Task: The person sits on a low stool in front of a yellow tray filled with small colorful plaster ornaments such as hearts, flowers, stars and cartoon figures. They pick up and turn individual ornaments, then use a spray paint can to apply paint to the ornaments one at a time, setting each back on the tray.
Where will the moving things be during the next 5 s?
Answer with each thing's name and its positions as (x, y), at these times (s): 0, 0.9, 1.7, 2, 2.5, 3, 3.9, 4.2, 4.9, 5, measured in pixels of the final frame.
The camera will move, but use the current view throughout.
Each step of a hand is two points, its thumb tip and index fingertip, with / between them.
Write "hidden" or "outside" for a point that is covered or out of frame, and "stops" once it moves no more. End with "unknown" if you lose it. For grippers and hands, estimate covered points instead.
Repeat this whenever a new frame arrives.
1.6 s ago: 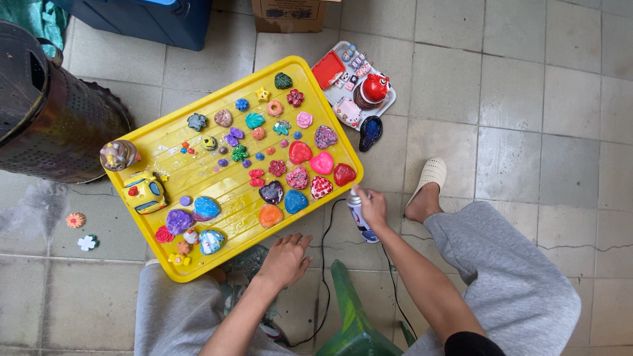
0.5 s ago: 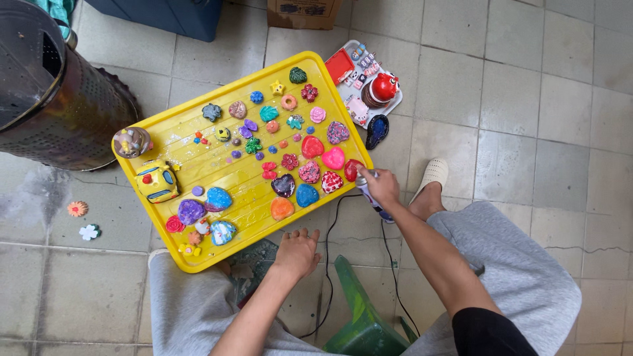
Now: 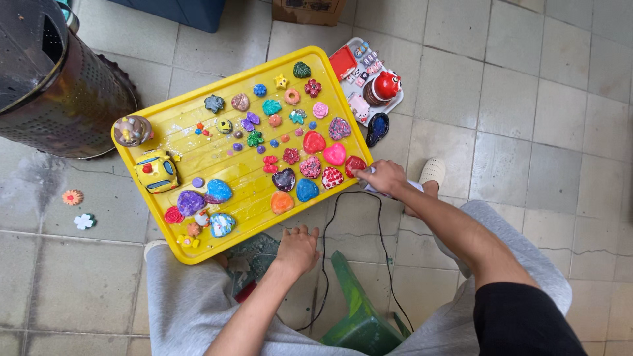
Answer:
white and purple spray paint can: (392, 189) (384, 189) (376, 184) (377, 180) (373, 180) (372, 176) (367, 193) (353, 194) (356, 197) (355, 200)
left hand: (317, 256)/(312, 232) (315, 253)/(311, 228) (323, 250)/(319, 227) (331, 253)/(327, 228) (323, 245)/(324, 223) (322, 243)/(323, 225) (325, 247)/(321, 223) (328, 246)/(322, 222) (324, 258)/(313, 231) (325, 259)/(315, 233)
right hand: (350, 170)/(370, 175) (367, 152)/(366, 171) (352, 150)/(359, 165) (348, 147)/(361, 164) (344, 146)/(357, 162) (341, 143)/(353, 161) (335, 162)/(349, 168) (331, 164)/(339, 170) (332, 163)/(343, 178) (331, 164)/(344, 179)

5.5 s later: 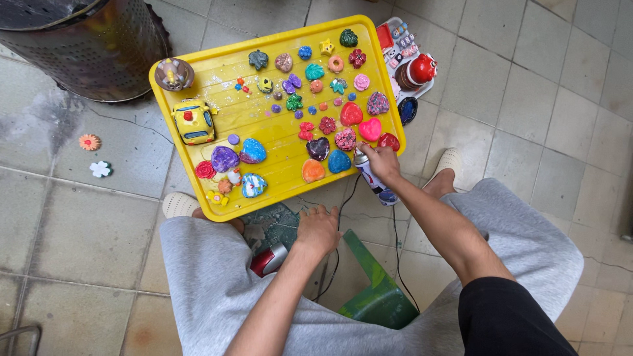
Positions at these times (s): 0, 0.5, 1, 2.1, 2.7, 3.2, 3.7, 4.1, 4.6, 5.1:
white and purple spray paint can: (374, 179) (374, 181) (376, 179) (366, 184) (357, 186) (364, 180) (363, 171) (367, 165) (369, 160) (364, 156)
left hand: (340, 235)/(332, 209) (340, 233)/(332, 207) (341, 230)/(332, 206) (342, 226)/(333, 200) (345, 227)/(335, 200) (348, 225)/(338, 201) (349, 226)/(339, 200) (348, 225)/(340, 198) (351, 224)/(342, 199) (353, 222)/(345, 195)
right hand: (355, 141)/(361, 157) (356, 145)/(363, 159) (361, 143)/(362, 155) (345, 151)/(358, 157) (333, 155)/(349, 166) (333, 154)/(350, 164) (324, 153)/(345, 159) (326, 146)/(351, 150) (320, 151)/(349, 156) (315, 149)/(344, 152)

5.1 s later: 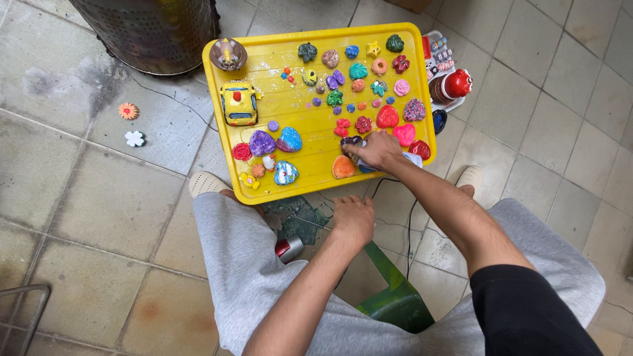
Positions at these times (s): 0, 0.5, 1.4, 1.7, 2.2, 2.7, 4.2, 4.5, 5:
white and purple spray paint can: (388, 161) (387, 164) (399, 182) (390, 177) (384, 176) (380, 162) (397, 129) (397, 139) (394, 146)
left hand: (369, 225)/(364, 197) (367, 226)/(364, 197) (357, 232)/(352, 203) (359, 226)/(352, 195) (364, 219)/(356, 187) (365, 220)/(356, 190) (364, 211)/(354, 178) stops
right hand: (341, 148)/(368, 155) (341, 153)/(366, 156) (378, 142)/(391, 163) (370, 139)/(380, 158) (365, 138)/(379, 156) (357, 132)/(373, 147) (345, 127)/(371, 126) (348, 129)/(374, 129) (350, 123)/(374, 134)

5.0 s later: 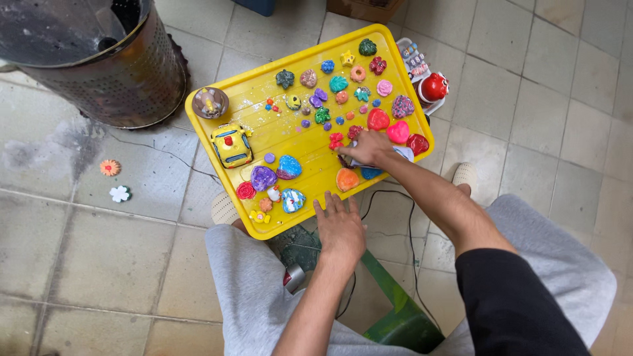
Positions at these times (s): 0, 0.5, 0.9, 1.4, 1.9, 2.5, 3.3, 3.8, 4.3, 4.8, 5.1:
white and purple spray paint can: (383, 157) (383, 154) (384, 149) (400, 148) (393, 143) (397, 144) (398, 157) (398, 151) (391, 143) (401, 143) (409, 145)
right hand: (335, 142)/(362, 148) (339, 137)/(365, 142) (338, 143)/(363, 143) (357, 135)/(380, 137) (347, 139)/(371, 139) (353, 135)/(378, 139) (354, 144)/(376, 146) (350, 145)/(375, 147) (343, 138)/(370, 138) (367, 123)/(387, 137) (373, 123)/(394, 136)

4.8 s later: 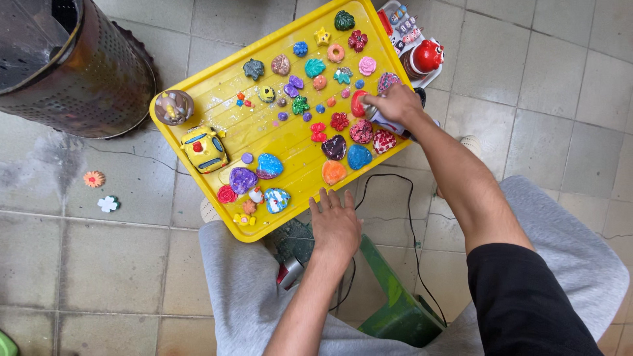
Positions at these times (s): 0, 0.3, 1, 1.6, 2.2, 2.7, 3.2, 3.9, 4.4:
white and purple spray paint can: (395, 123) (403, 124) (409, 121) (416, 123) (418, 117) (415, 111) (410, 133) (431, 115) (431, 119)
left hand: (357, 223)/(344, 191) (358, 223)/(345, 191) (356, 224)/(343, 192) (353, 217)/(344, 181) (356, 218)/(345, 183) (355, 217)/(342, 184) (352, 212)/(338, 179) (342, 219)/(330, 185) (340, 219)/(332, 184)
right hand: (356, 104)/(380, 116) (363, 103)/(387, 114) (358, 116)/(385, 112) (364, 113)/(392, 108) (369, 119)/(394, 114) (363, 118)/(388, 110) (361, 134)/(382, 128) (384, 96)/(401, 99) (387, 112)/(405, 109)

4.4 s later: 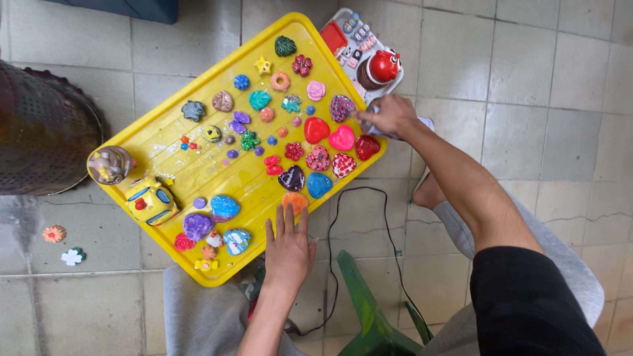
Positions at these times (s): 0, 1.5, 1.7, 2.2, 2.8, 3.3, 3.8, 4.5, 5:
white and purple spray paint can: (400, 127) (390, 127) (390, 121) (391, 119) (378, 122) (380, 127) (356, 143) (345, 152) (335, 159)
left hand: (314, 243)/(302, 209) (312, 242)/(301, 208) (315, 244)/(304, 211) (322, 239)/(311, 207) (326, 237)/(313, 204) (328, 236)/(315, 204) (331, 239)/(319, 205) (334, 242)/(320, 208) (337, 246)/(324, 214)
right hand: (353, 124)/(373, 117) (343, 125)/(360, 120) (343, 126)/(362, 123) (339, 130)/(363, 120) (340, 92)/(365, 102) (354, 88)/(361, 101) (331, 102)/(341, 113) (319, 116)/(339, 130) (309, 122)/(326, 139)

